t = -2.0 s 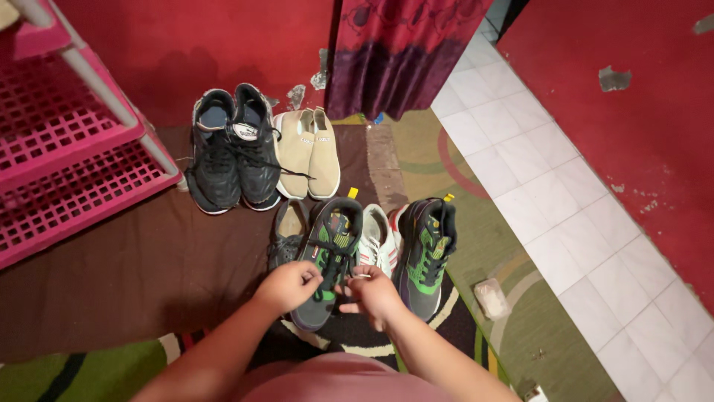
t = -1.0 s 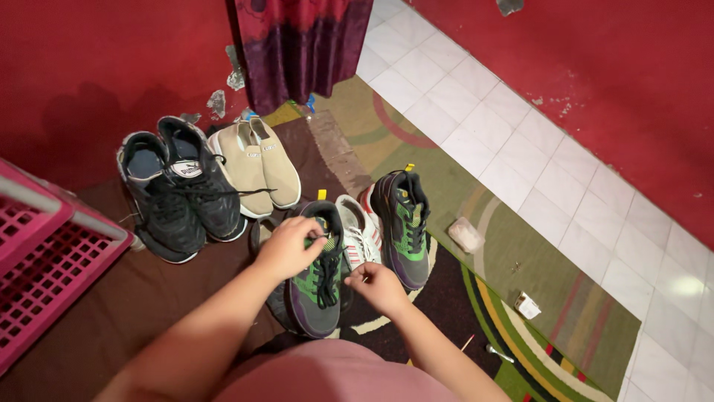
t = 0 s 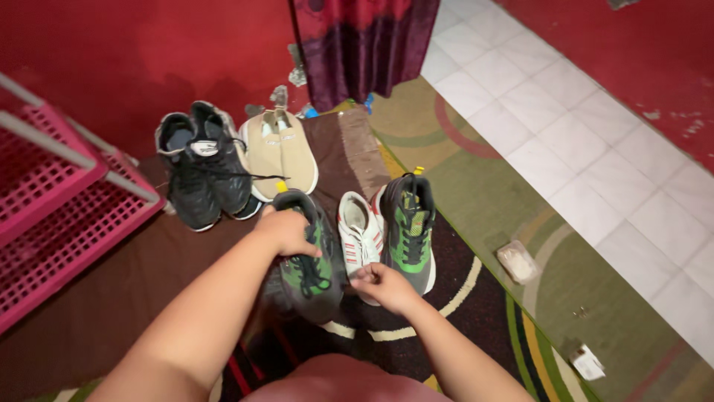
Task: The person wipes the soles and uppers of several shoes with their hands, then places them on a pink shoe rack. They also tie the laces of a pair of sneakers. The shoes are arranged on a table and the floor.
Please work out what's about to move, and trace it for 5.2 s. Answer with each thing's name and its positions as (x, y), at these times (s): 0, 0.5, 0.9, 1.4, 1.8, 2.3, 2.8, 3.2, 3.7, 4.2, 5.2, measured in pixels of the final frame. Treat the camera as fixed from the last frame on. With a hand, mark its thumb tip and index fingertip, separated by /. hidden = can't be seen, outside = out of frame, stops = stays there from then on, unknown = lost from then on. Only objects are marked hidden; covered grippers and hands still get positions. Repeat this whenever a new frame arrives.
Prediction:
gray and green sneaker with yellow heel tab: (305, 259) (276, 296) (212, 399) outside outside outside outside outside outside outside outside
left hand: (316, 260)/(299, 240) (281, 272)/(265, 278) (215, 364)/(212, 363) outside outside outside outside outside outside outside outside
right hand: (353, 286)/(358, 276) (304, 331)/(308, 286) outside outside outside outside outside outside outside outside outside

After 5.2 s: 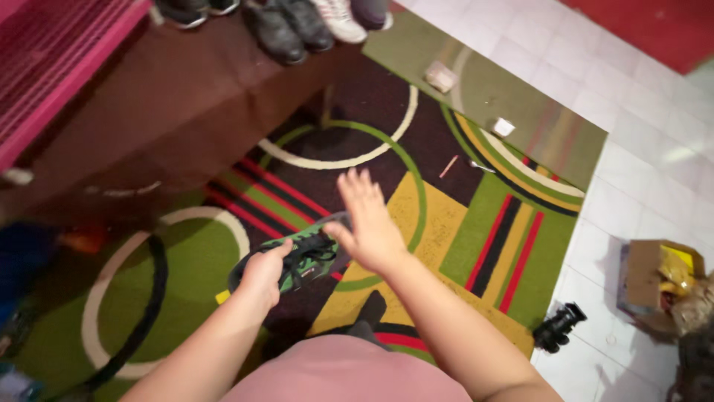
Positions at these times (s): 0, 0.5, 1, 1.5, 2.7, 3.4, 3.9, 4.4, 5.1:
gray and green sneaker with yellow heel tab: (301, 257) (394, 230) (420, 201) (445, 133) (436, 78) (477, 138) (534, 206) (555, 223) (519, 222)
left hand: (287, 241)/(291, 248) (391, 206)/(392, 214) (417, 181)/(419, 188) (430, 114)/(446, 115) (415, 76)/(424, 74) (451, 123)/(452, 131) (561, 167)/(543, 193) (563, 247)/(514, 259) (550, 217)/(505, 255)
right hand: (324, 227)/(343, 176) (425, 237)/(432, 196) (438, 218)/(453, 170) (464, 131)/(485, 82) (472, 52)/(470, 3) (505, 135)/(476, 98) (548, 199)/(512, 180) (594, 209)/(557, 217) outside

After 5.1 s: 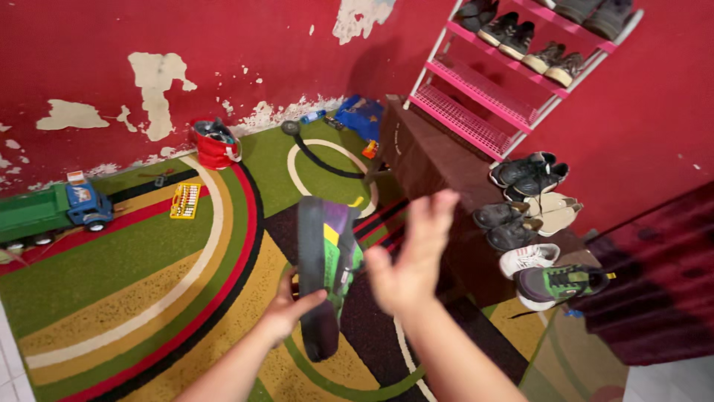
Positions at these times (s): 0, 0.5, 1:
right hand: (371, 252)/(420, 206) (364, 240)/(391, 198) (363, 222)/(391, 182)

